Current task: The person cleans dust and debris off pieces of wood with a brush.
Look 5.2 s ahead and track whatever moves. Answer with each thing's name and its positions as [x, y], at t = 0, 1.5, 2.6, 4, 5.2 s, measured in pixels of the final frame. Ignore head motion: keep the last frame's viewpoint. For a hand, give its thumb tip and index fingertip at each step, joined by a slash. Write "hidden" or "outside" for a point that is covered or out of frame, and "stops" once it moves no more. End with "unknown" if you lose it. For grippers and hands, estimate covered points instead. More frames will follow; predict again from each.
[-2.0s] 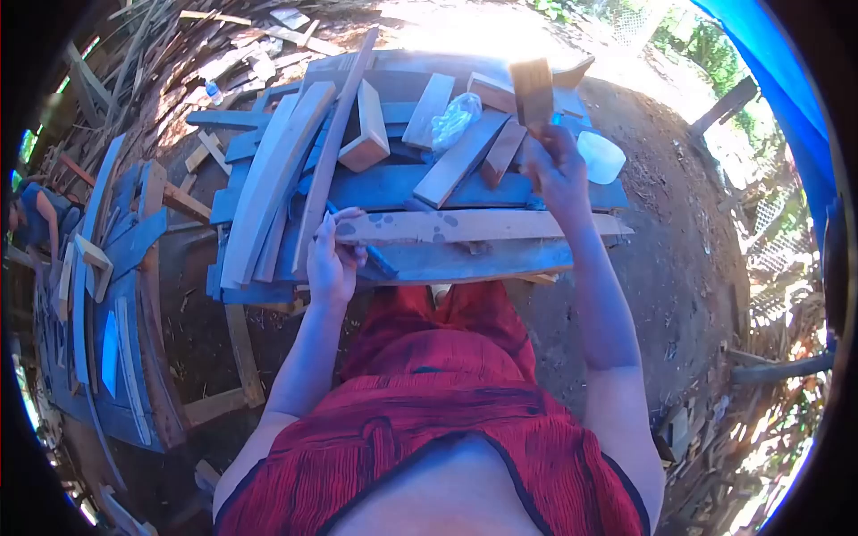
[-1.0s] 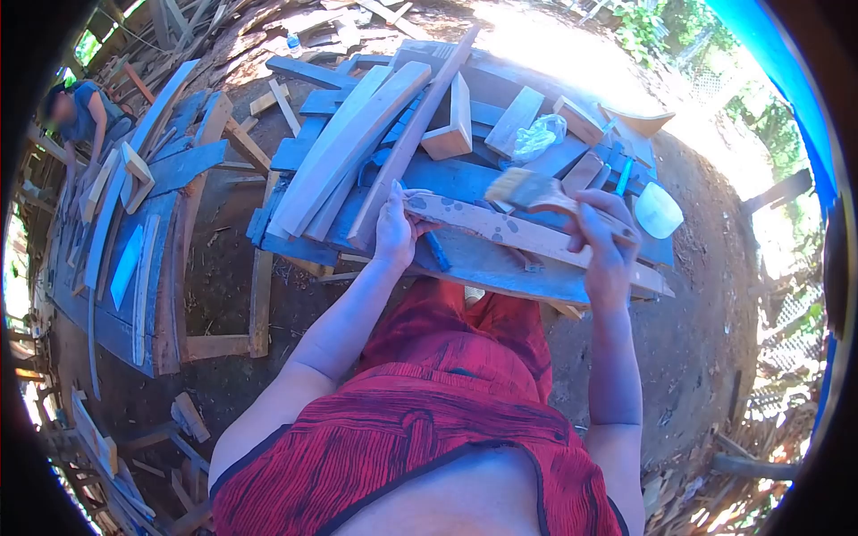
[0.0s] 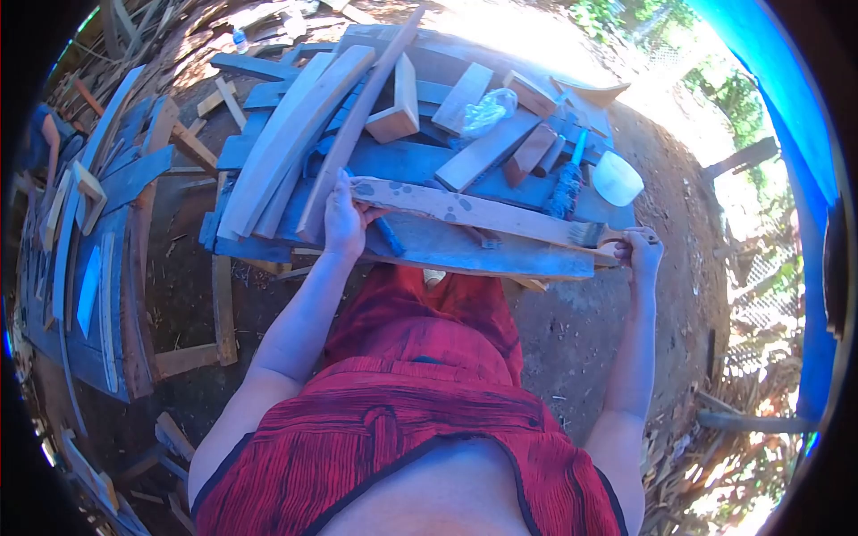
wide paintbrush with wooden handle: [602, 237] [575, 231] [614, 245] [641, 250] [652, 252]
long curved wooden plank with pointed end and dark spots: [485, 214] [498, 217] [500, 216] [518, 223] [529, 223]
left hand: [337, 176]/[366, 179] [338, 173]/[368, 178] [340, 173]/[368, 178] [345, 175]/[357, 169] [352, 174]/[351, 165]
right hand: [630, 232]/[627, 231] [601, 220]/[598, 215] [619, 240]/[621, 244] [650, 249]/[648, 247] [658, 255]/[658, 254]

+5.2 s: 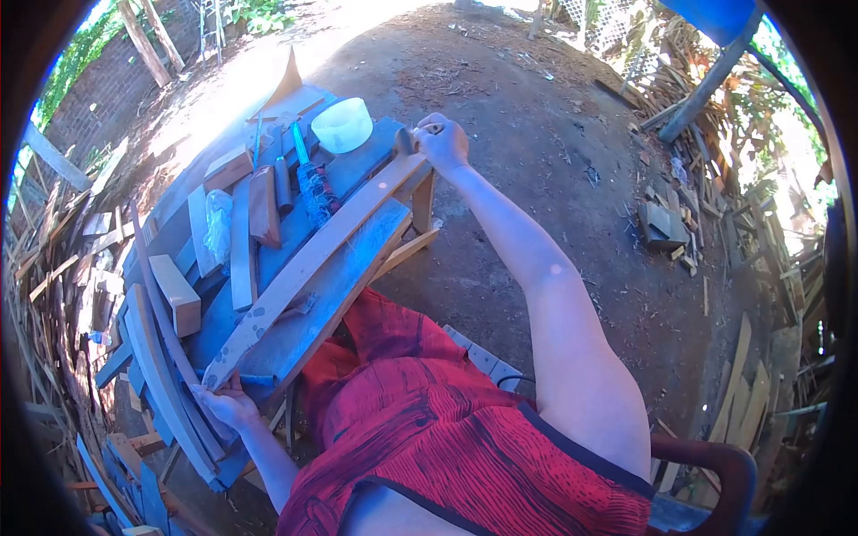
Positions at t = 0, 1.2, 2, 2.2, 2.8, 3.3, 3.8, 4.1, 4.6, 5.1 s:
wide paintbrush with wooden handle: [413, 138] [390, 167] [262, 316] [276, 302] [387, 159] [346, 211] [396, 190] [401, 183] [405, 182] [391, 181]
long curved wooden plank with pointed end and dark spots: [316, 251] [307, 262] [313, 256] [308, 257] [312, 257] [307, 258] [296, 257] [296, 247] [301, 258] [295, 265]
left hand: [192, 386]/[194, 373] [192, 389]/[201, 371] [193, 388]/[199, 370] [192, 390]/[202, 369] [193, 388]/[201, 371] [195, 385]/[197, 364] [181, 386]/[179, 365] [179, 382]/[189, 376] [174, 397]/[182, 389] [173, 387]/[188, 374]
right hand: [419, 132]/[421, 130] [398, 162]/[396, 160] [273, 313]/[268, 308] [286, 286]/[282, 286] [393, 161]/[394, 155] [361, 209]/[359, 203] [417, 181]/[414, 179] [422, 175]/[419, 173] [424, 176]/[421, 174] [407, 178]/[406, 175]

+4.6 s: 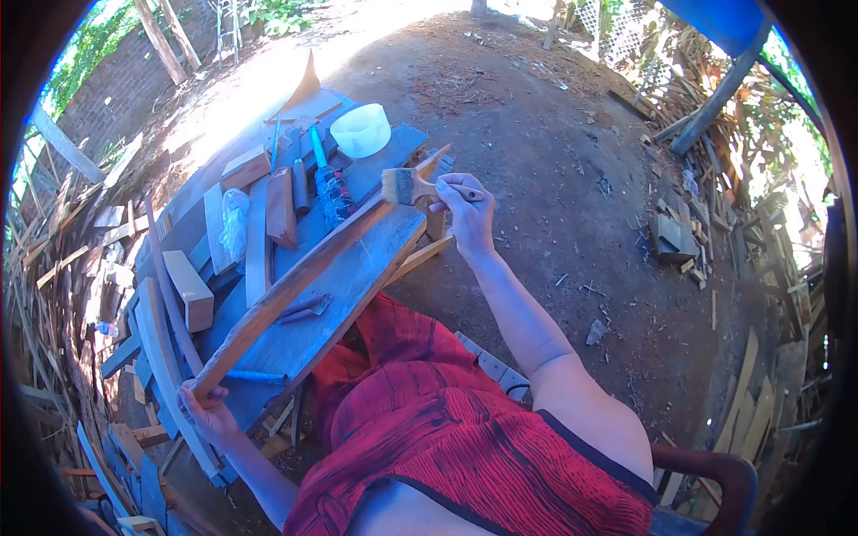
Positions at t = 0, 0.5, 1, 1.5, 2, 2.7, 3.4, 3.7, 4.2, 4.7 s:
wide paintbrush with wooden handle: [424, 189] [410, 188] [357, 240] [272, 348] [395, 197] [240, 348] [278, 301] [379, 202] [281, 301] [316, 263]
long curved wooden plank with pointed end and dark spots: [318, 260] [311, 266] [312, 268] [317, 264] [316, 265] [283, 297] [283, 298] [295, 283] [311, 269] [313, 271]
left hand: [184, 391]/[192, 383] [183, 382]/[199, 369] [188, 382]/[207, 366] [196, 379]/[207, 364] [198, 381]/[208, 366] [191, 394]/[206, 368] [202, 377]/[206, 364] stops
right hand: [443, 183]/[439, 182] [426, 185]/[425, 182] [357, 247]/[358, 237] [280, 343]/[276, 336] [404, 194]/[407, 189] [250, 346]/[245, 338] [283, 283]/[282, 281] [386, 193]/[385, 195] [281, 301]/[278, 294] [325, 246]/[323, 244]

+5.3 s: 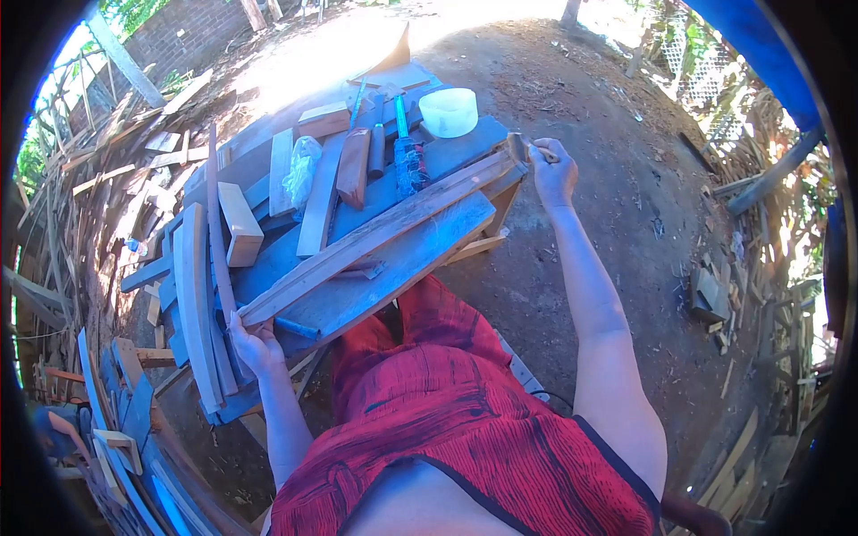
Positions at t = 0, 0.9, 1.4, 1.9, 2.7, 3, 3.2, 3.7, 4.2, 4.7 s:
wide paintbrush with wooden handle: [527, 150] [477, 178] [547, 152] [469, 198] [538, 146] [486, 172] [433, 207] [402, 214] [486, 167] [319, 265]
long curved wooden plank with pointed end and dark spots: [379, 230] [381, 229] [382, 227] [379, 229] [378, 231] [375, 232] [373, 233] [371, 235] [365, 239] [354, 245]
right hand: [536, 150]/[539, 147] [499, 167]/[497, 164] [554, 150]/[558, 147] [478, 196]/[479, 188] [543, 143]/[544, 141] [483, 177]/[486, 169] [432, 212]/[431, 202] [423, 198]/[418, 198] [493, 161]/[493, 158] [326, 262]/[322, 255]

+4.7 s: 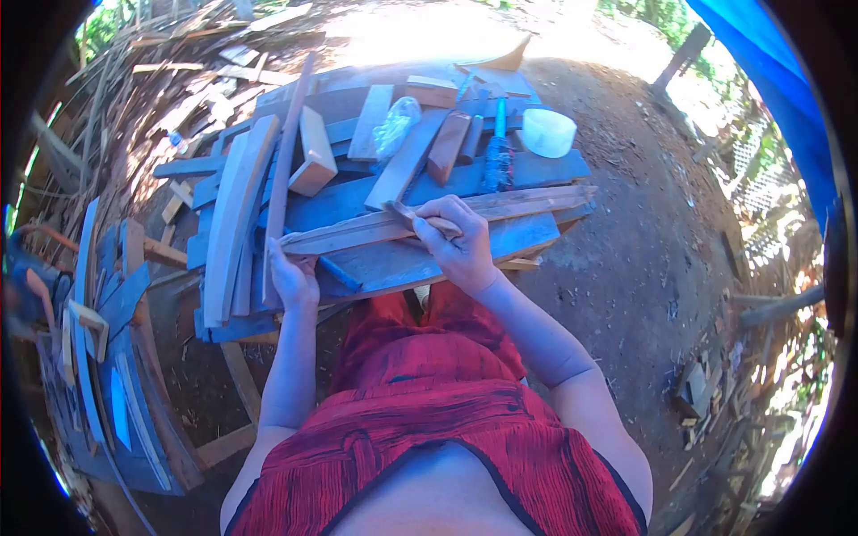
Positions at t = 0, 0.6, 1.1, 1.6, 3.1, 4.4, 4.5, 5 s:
wide paintbrush with wooden handle: [417, 220] [513, 193] [387, 211] [299, 228] [570, 188] [500, 222] [460, 225] [336, 254]
long curved wooden plank with pointed end and dark spots: [433, 216] [421, 219] [416, 219] [415, 220] [444, 214] [454, 212] [452, 214] [444, 214]
left hand: [269, 241]/[290, 232] [265, 242]/[290, 232] [264, 245]/[290, 234] [255, 246]/[283, 224] [291, 234]/[297, 227] [288, 236]/[296, 228] [286, 237]/[296, 228] [269, 241]/[294, 230]
right hand: [424, 220]/[424, 212] [528, 178]/[526, 178] [386, 200]/[390, 198] [310, 206]/[311, 206] [595, 180]/[591, 180] [496, 219]/[498, 213] [457, 227]/[461, 220] [348, 252]/[342, 244]

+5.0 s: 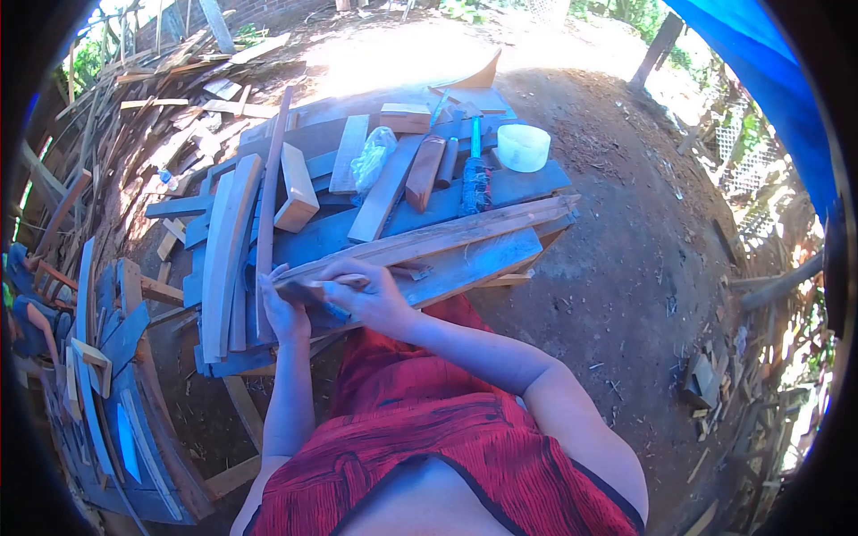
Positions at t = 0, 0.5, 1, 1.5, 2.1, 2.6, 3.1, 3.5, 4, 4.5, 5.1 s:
wide paintbrush with wooden handle: [319, 289] [516, 232] [587, 212] [554, 227] [557, 224] [548, 229] [430, 267] [535, 228] [588, 210] [557, 224] [521, 231]
long curved wooden plank with pointed end and dark spots: [424, 241] [424, 241] [430, 239] [430, 239] [427, 240] [427, 239] [427, 240] [428, 240] [437, 238] [439, 237] [448, 248]
left hand: [258, 279]/[282, 267] [277, 274]/[283, 265] [280, 271]/[285, 265] [280, 272]/[285, 266] [281, 273]/[284, 267] [284, 272]/[284, 266] [283, 273]/[285, 267] [284, 273]/[285, 266] [284, 272]/[285, 265] [283, 273]/[285, 264] [286, 310]/[294, 286]
right hand: [330, 288]/[324, 280] [540, 222]/[538, 221] [594, 210]/[596, 207] [566, 229]/[564, 223] [572, 229]/[571, 223] [556, 237]/[558, 230] [462, 266]/[455, 260] [565, 224]/[560, 222] [597, 213]/[600, 207] [595, 228]/[586, 224] [569, 237]/[552, 234]

